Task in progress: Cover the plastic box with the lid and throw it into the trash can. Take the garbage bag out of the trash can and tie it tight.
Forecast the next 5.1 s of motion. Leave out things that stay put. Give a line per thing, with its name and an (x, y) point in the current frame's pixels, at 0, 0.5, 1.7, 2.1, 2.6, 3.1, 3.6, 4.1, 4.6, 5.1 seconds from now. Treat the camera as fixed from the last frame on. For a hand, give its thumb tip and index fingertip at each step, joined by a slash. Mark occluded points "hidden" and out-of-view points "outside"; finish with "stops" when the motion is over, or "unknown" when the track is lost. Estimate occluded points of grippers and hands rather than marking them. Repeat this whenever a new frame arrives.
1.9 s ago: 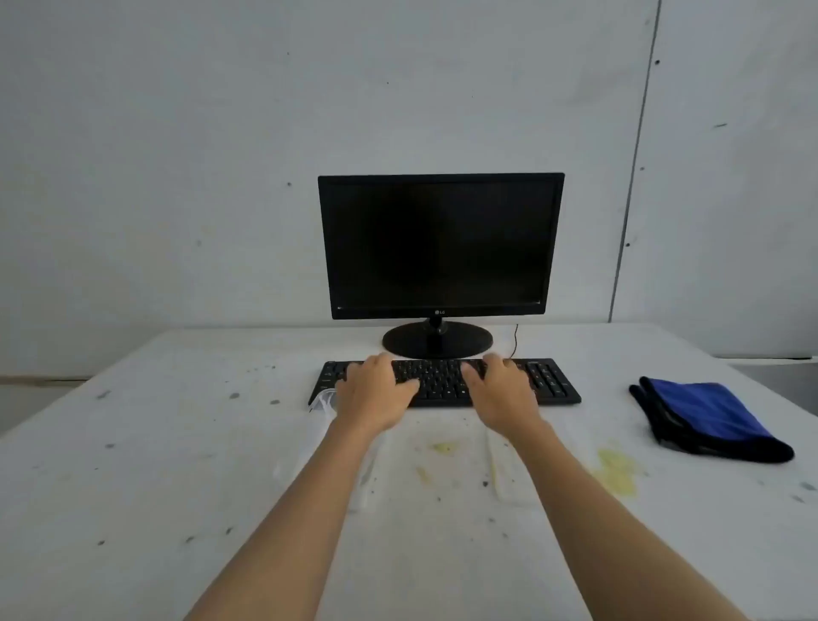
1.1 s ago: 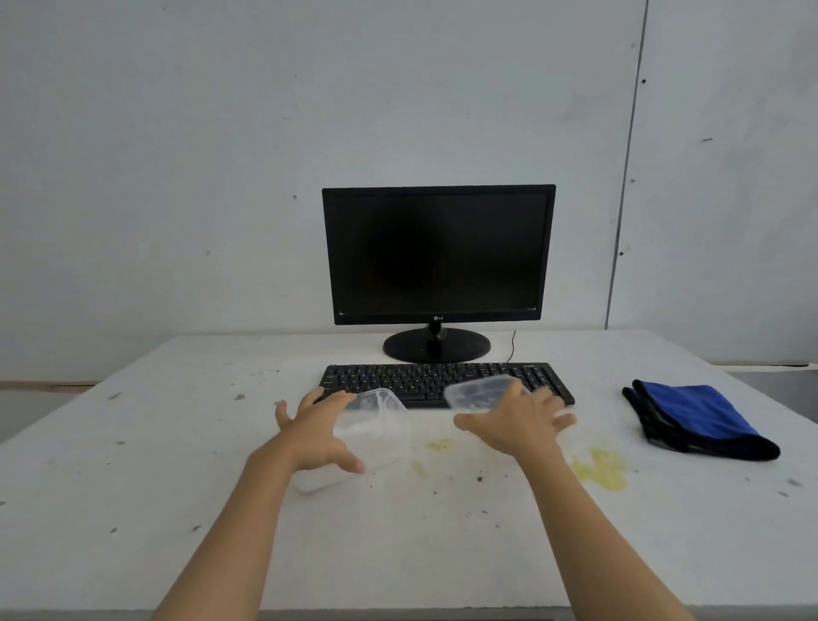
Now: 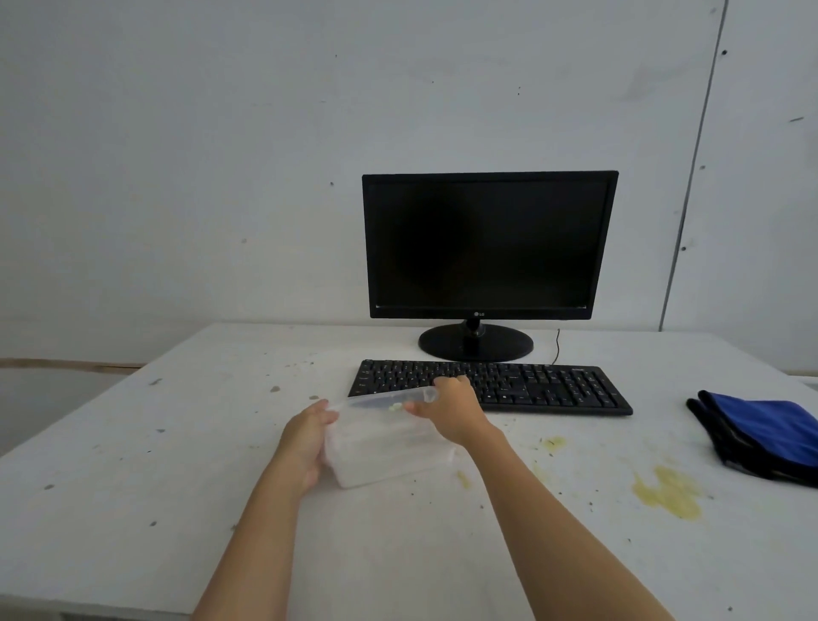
clear plastic box: (391, 444) (391, 442) (392, 447) (389, 442) (386, 443) (300, 449) outside outside outside outside
clear plastic lid: (389, 408) (386, 408) (388, 408) (390, 409) (384, 415) (294, 418) outside outside outside outside
left hand: (337, 419)/(331, 402) (321, 406)/(329, 399) (384, 400)/(362, 389) (357, 392)/(355, 382) (320, 412)/(328, 426) (218, 443)/(225, 425) outside outside outside outside
right hand: (406, 401)/(433, 389) (442, 390)/(437, 404) (393, 395)/(405, 382) (433, 390)/(425, 413) (445, 399)/(442, 419) (366, 386)/(362, 385) outside outside outside outside

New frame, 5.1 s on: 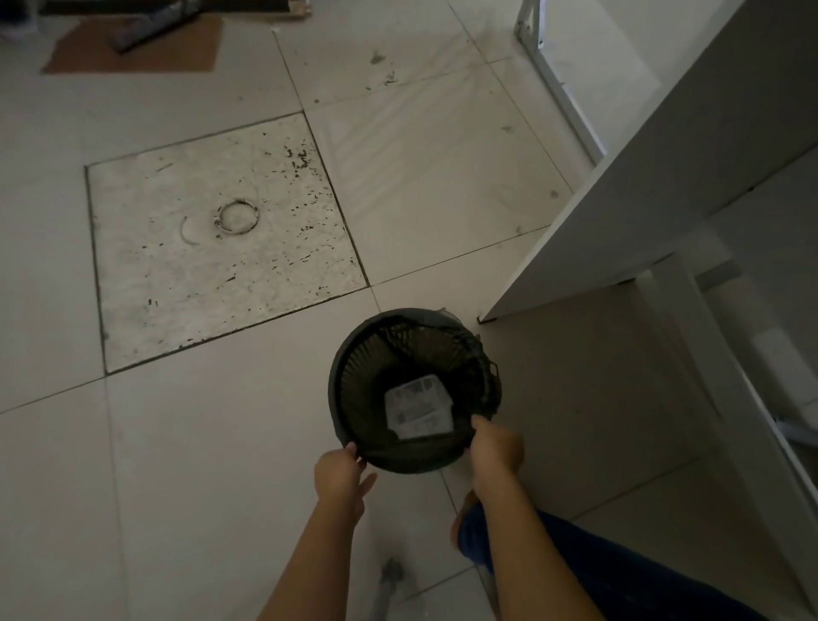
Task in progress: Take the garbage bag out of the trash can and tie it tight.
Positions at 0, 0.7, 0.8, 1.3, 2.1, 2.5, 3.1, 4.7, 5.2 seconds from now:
clear plastic box: (419, 410) (401, 389) (394, 381) (405, 382) (403, 379) hidden hidden hidden hidden
clear plastic lid: (418, 403) (399, 385) (393, 373) hidden hidden hidden hidden hidden hidden
black garbage bag: (414, 391) (407, 400) (407, 396) (411, 393) (411, 383) (396, 376) (386, 365) (380, 385) (409, 365)
left hand: (354, 452)/(355, 449) (336, 401)/(339, 399) (334, 403)/(329, 392) (334, 345)/(343, 339) (344, 342)/(360, 349) (350, 414)/(373, 353) (393, 358)/(406, 345) (393, 382)/(387, 394) unknown
right hand: (471, 421)/(462, 425) (472, 406)/(466, 409) (478, 410)/(479, 409) (500, 373)/(502, 365) (490, 353)/(477, 358) (425, 379)/(406, 367) (474, 356)/(479, 304) (481, 361)/(458, 345) unknown

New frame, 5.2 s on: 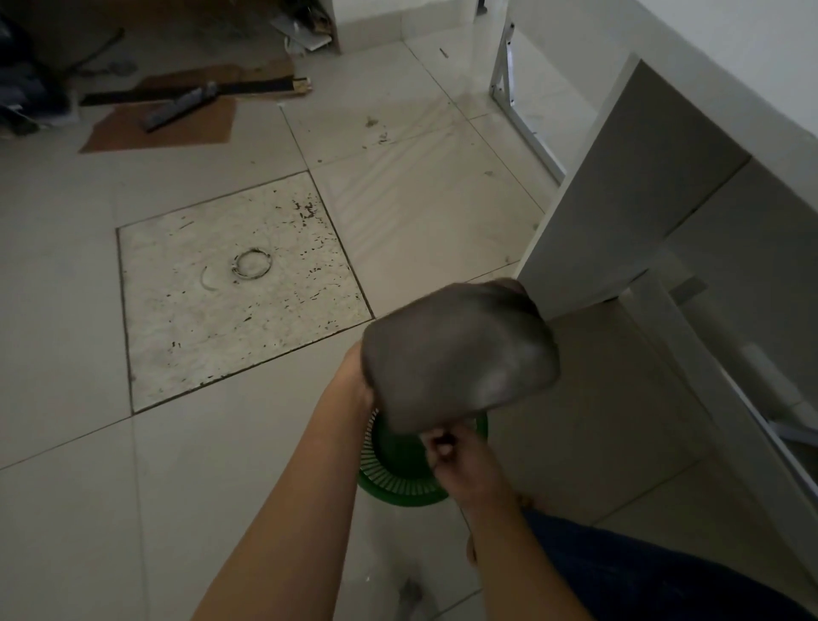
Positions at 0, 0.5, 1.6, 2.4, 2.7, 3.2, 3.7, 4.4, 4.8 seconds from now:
black garbage bag: (415, 383) (438, 366) (422, 383) (406, 416) (419, 388) (425, 423) (417, 430) (420, 434) (419, 391)

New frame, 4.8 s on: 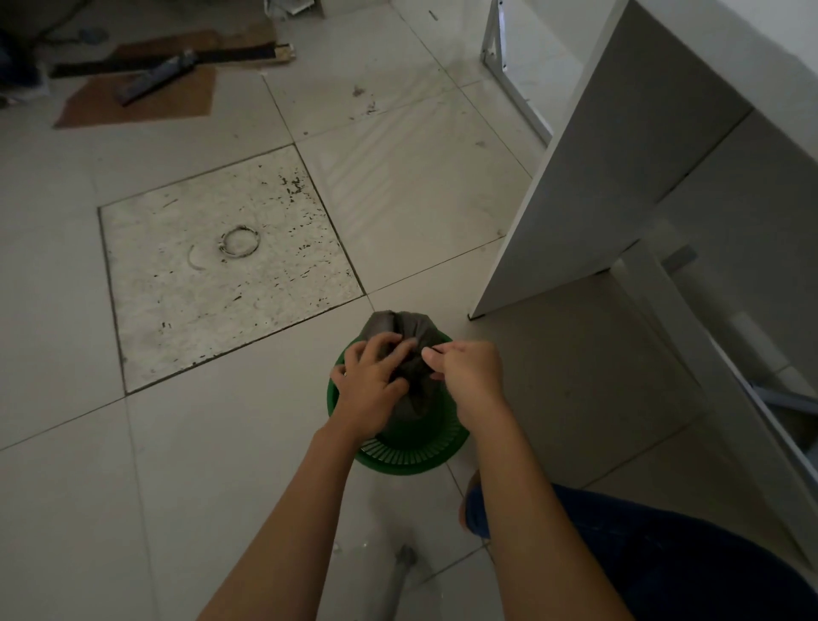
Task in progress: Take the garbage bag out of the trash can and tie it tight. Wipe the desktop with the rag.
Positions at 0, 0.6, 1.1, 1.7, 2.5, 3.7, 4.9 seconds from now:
black garbage bag: (406, 361) (405, 374) (439, 378) hidden hidden hidden hidden
left hand: (404, 378)/(416, 340) (416, 394)/(396, 363) (426, 381)/(422, 379) unknown
right hand: (425, 352)/(425, 351) (415, 374)/(417, 365) (464, 382)/(457, 375) unknown

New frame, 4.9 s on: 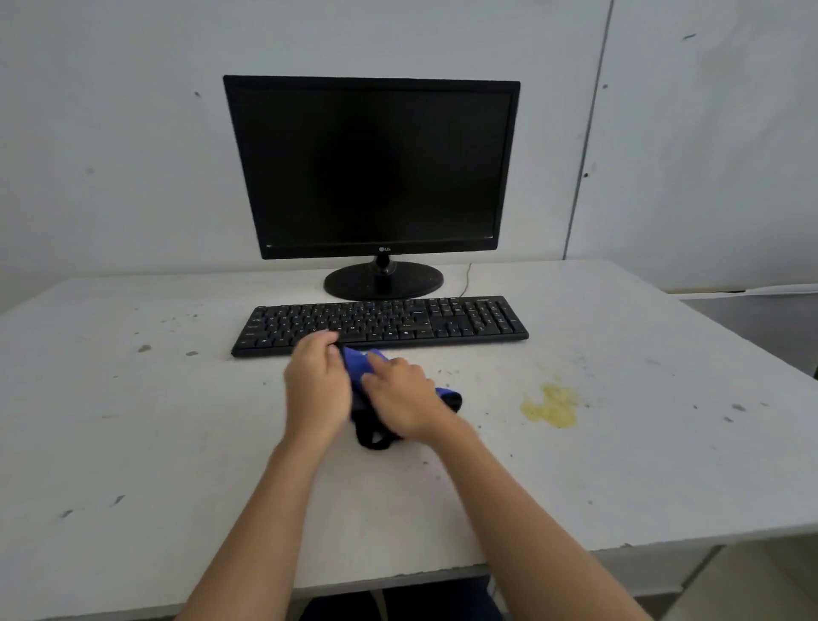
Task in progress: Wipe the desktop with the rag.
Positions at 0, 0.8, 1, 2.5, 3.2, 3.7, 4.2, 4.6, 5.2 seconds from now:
blue rag with black trim: (390, 394) (566, 391) (573, 389) (548, 404) (585, 391) (375, 390) (406, 405) (599, 388) (289, 419)
left hand: (328, 347)/(337, 339) (579, 398)/(569, 357) (578, 392)/(586, 359) (554, 376)/(551, 386) (311, 389)/(290, 372) (285, 369)/(292, 361) (305, 403)/(275, 382) (291, 404)/(275, 380) (241, 387)/(253, 388)
right hand: (370, 374)/(369, 364) (642, 375)/(626, 384) (652, 366)/(639, 383) (589, 341)/(579, 365) (558, 373)/(587, 357) (347, 388)/(369, 359) (388, 409)/(383, 388) (570, 380)/(575, 392) (252, 440)/(251, 419)

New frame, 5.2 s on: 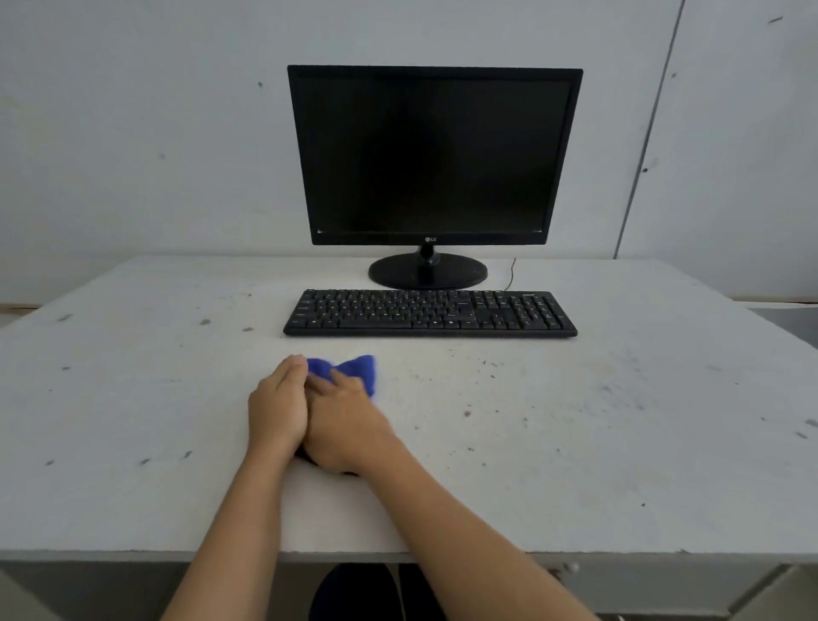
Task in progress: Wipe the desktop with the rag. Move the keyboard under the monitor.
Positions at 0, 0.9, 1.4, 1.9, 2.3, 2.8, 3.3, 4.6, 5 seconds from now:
blue rag with black trim: (340, 394) (649, 414) (444, 426) (464, 368) (579, 339) (703, 339) (700, 361) (687, 358) (687, 358)
black keyboard: (429, 312) (429, 312) (429, 312) (429, 312) (429, 312) (429, 312) (429, 312) (429, 290) (423, 277)
left hand: (294, 362)/(303, 365) (353, 373)/(338, 358) (437, 354)/(433, 369) (446, 325)/(460, 324) (591, 336)/(577, 312) (695, 325)/(665, 311) (642, 328)/(629, 322) (373, 298)/(292, 299) (369, 293)/(302, 293)
right hand: (301, 413)/(300, 394) (626, 397)/(632, 396) (439, 394)/(447, 418) (508, 337)/(500, 353) (632, 320)/(625, 302) (756, 313)/(760, 296) (680, 319)/(675, 319) (553, 297)/(556, 309) (526, 280)/(539, 287)

